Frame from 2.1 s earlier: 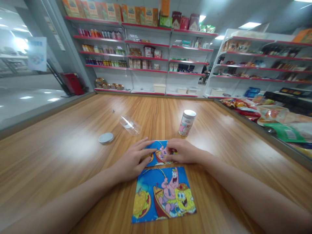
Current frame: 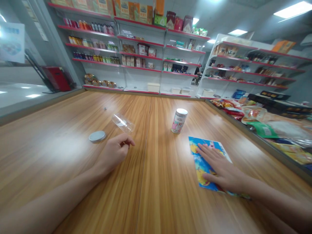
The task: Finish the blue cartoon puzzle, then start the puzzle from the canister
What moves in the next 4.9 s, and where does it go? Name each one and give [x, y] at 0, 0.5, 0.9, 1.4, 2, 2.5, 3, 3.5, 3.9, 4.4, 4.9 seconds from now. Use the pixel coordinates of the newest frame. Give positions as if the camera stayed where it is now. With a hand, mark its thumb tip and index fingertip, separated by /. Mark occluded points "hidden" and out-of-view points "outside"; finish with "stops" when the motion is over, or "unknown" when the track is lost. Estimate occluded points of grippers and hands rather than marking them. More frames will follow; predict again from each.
blue cartoon jigsaw puzzle: [218, 174] [242, 176] stops
blue cartoon picture sheet: [209, 147] [224, 147] stops
clear plastic puzzle canister: [179, 121] [179, 121] [162, 135] [161, 148] [153, 158] [153, 158] [157, 150] [160, 148] [163, 147] [165, 150] [166, 150]
round silver lid: [182, 111] [182, 111] [163, 125] [151, 136] [138, 149] [137, 148] [126, 137] hidden hidden hidden hidden
turquoise and pink cartoon picture sheet: [179, 122] [179, 122] [162, 137] [162, 150] [154, 159] [154, 158] [159, 151] [161, 148] [164, 147] [166, 149] [167, 149]
left hand: [127, 145]/[133, 145] [128, 145]/[134, 145] [142, 153]/[131, 125] [145, 154]/[144, 135] [143, 147]/[142, 154] [141, 143]/[139, 156] [133, 136]/[132, 133] [140, 152]/[142, 150] [143, 156]/[146, 157] stops
right hand: [203, 176]/[198, 150] [181, 133]/[195, 118] [156, 145]/[161, 137] [160, 169]/[156, 148] [154, 177]/[151, 159] [154, 173]/[151, 152] [158, 164]/[161, 146] [163, 152]/[170, 138] [167, 147]/[174, 135] [170, 145]/[174, 135] [170, 144]/[174, 135]

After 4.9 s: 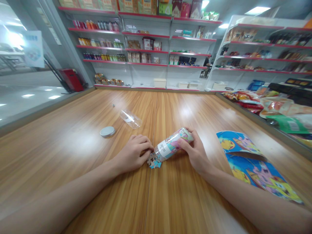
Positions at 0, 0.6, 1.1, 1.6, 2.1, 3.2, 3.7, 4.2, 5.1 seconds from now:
clear plastic puzzle canister: [174, 145] [173, 145] [175, 145] [176, 144] [176, 145] [185, 138] [190, 139] [179, 139] [168, 137]
pile of loose puzzle pieces: [155, 161] [153, 163] [153, 163] [153, 164] [154, 164] [158, 162] [160, 165] [162, 167] [157, 168]
turquoise and pink cartoon picture sheet: [175, 144] [174, 145] [176, 144] [176, 144] [176, 144] [187, 137] [191, 138] [179, 140] [168, 137]
left hand: [150, 150]/[153, 152] [149, 149]/[154, 152] [149, 150]/[154, 152] [150, 150]/[154, 152] [150, 149]/[154, 152] [154, 156]/[162, 147] [159, 179]/[169, 153] [160, 178]/[170, 150] [152, 151]/[160, 146]
right hand: [178, 139]/[182, 130] [178, 139]/[181, 131] [180, 137]/[182, 130] [180, 137]/[183, 130] [180, 138]/[183, 129] [196, 128]/[193, 133] [201, 127]/[196, 131] [174, 144]/[181, 130] [168, 151]/[179, 128]

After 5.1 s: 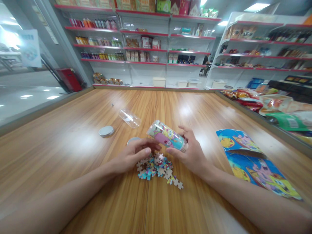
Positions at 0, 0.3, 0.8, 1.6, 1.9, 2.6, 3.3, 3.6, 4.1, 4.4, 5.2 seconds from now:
clear plastic puzzle canister: [168, 136] [162, 138] [158, 137] [160, 142] [159, 138] [160, 138] [162, 139] [158, 136] [157, 136] [157, 136] [158, 139]
turquoise and pink cartoon picture sheet: [167, 136] [161, 138] [157, 137] [158, 142] [157, 138] [159, 138] [161, 139] [156, 136] [157, 136] [156, 136] [157, 139]
left hand: [151, 150]/[160, 145] [151, 146]/[153, 131] [146, 140]/[153, 136] [149, 145]/[156, 141] [146, 141]/[153, 141] [154, 149]/[153, 145] [156, 152]/[155, 135] [152, 146]/[149, 128] [152, 146]/[149, 130] stops
right hand: [168, 150]/[178, 127] [169, 150]/[184, 132] [174, 144]/[176, 127] [169, 152]/[166, 143] [174, 145]/[174, 129] [177, 146]/[174, 130] [179, 145]/[174, 133] [178, 148]/[174, 130] [178, 149]/[174, 130] [178, 150]/[174, 130] [177, 151]/[170, 137]

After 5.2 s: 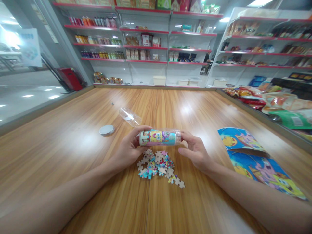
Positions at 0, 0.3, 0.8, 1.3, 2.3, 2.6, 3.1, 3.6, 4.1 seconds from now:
clear plastic puzzle canister: [159, 138] [158, 137] [162, 138] [163, 142] [162, 143] [164, 146] [163, 145] [144, 136] [146, 126]
turquoise and pink cartoon picture sheet: [158, 138] [157, 137] [160, 138] [162, 142] [162, 143] [163, 146] [163, 145] [172, 137] [183, 127]
left hand: [152, 146]/[151, 130] [152, 146]/[150, 128] [155, 151]/[153, 130] [154, 155]/[154, 133] [153, 151]/[153, 134] [154, 157]/[154, 136] [155, 153]/[156, 133] [146, 142]/[145, 127] [139, 132]/[133, 122]
right hand: [179, 150]/[172, 136] [179, 151]/[171, 136] [179, 154]/[174, 133] [184, 141]/[172, 137] [176, 141]/[172, 139] [175, 147]/[170, 145] [175, 143]/[169, 143] [182, 136]/[179, 137] [190, 132]/[190, 131]

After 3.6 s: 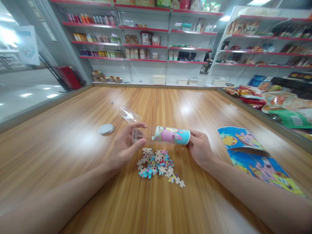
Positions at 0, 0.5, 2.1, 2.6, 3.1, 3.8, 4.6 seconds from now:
clear plastic puzzle canister: [144, 135] [146, 125] [127, 120] [131, 118] [136, 116] stops
round silver lid: [135, 138] [135, 138] [135, 138] [134, 136] [134, 135] [124, 134] [124, 134]
pile of loose puzzle pieces: [157, 164] [157, 164] [157, 164] [157, 164] [157, 164] [162, 168] [170, 202]
turquoise and pink cartoon picture sheet: [172, 136] [184, 126] [171, 143] [173, 138] [173, 139] [177, 135] [173, 132]
left hand: [146, 141]/[145, 126] [139, 131]/[133, 121] [136, 130]/[124, 119] unknown
right hand: [183, 135]/[179, 136] [190, 131]/[190, 130] [178, 138]/[177, 137] [180, 136]/[180, 137] [180, 136]/[180, 137] [185, 135]/[184, 133] [181, 135]/[180, 134]

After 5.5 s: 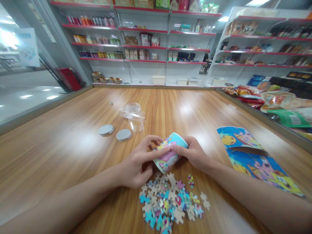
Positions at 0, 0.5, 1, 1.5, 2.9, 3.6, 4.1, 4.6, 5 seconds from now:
turquoise and pink cartoon picture sheet: [170, 152] [162, 152] [157, 137] [162, 138] [161, 150] [163, 150] [164, 153] [163, 153] [160, 149]
left hand: [156, 164]/[171, 146] [156, 147]/[162, 134] [149, 134]/[146, 130] [152, 140]/[153, 134] unknown
right hand: [172, 148]/[170, 150] [171, 148]/[170, 147] [175, 139]/[172, 136] [173, 140]/[170, 139] [173, 152]/[168, 148] [175, 150]/[170, 144] [177, 147]/[176, 147] [182, 150]/[187, 150] [180, 145]/[181, 144]

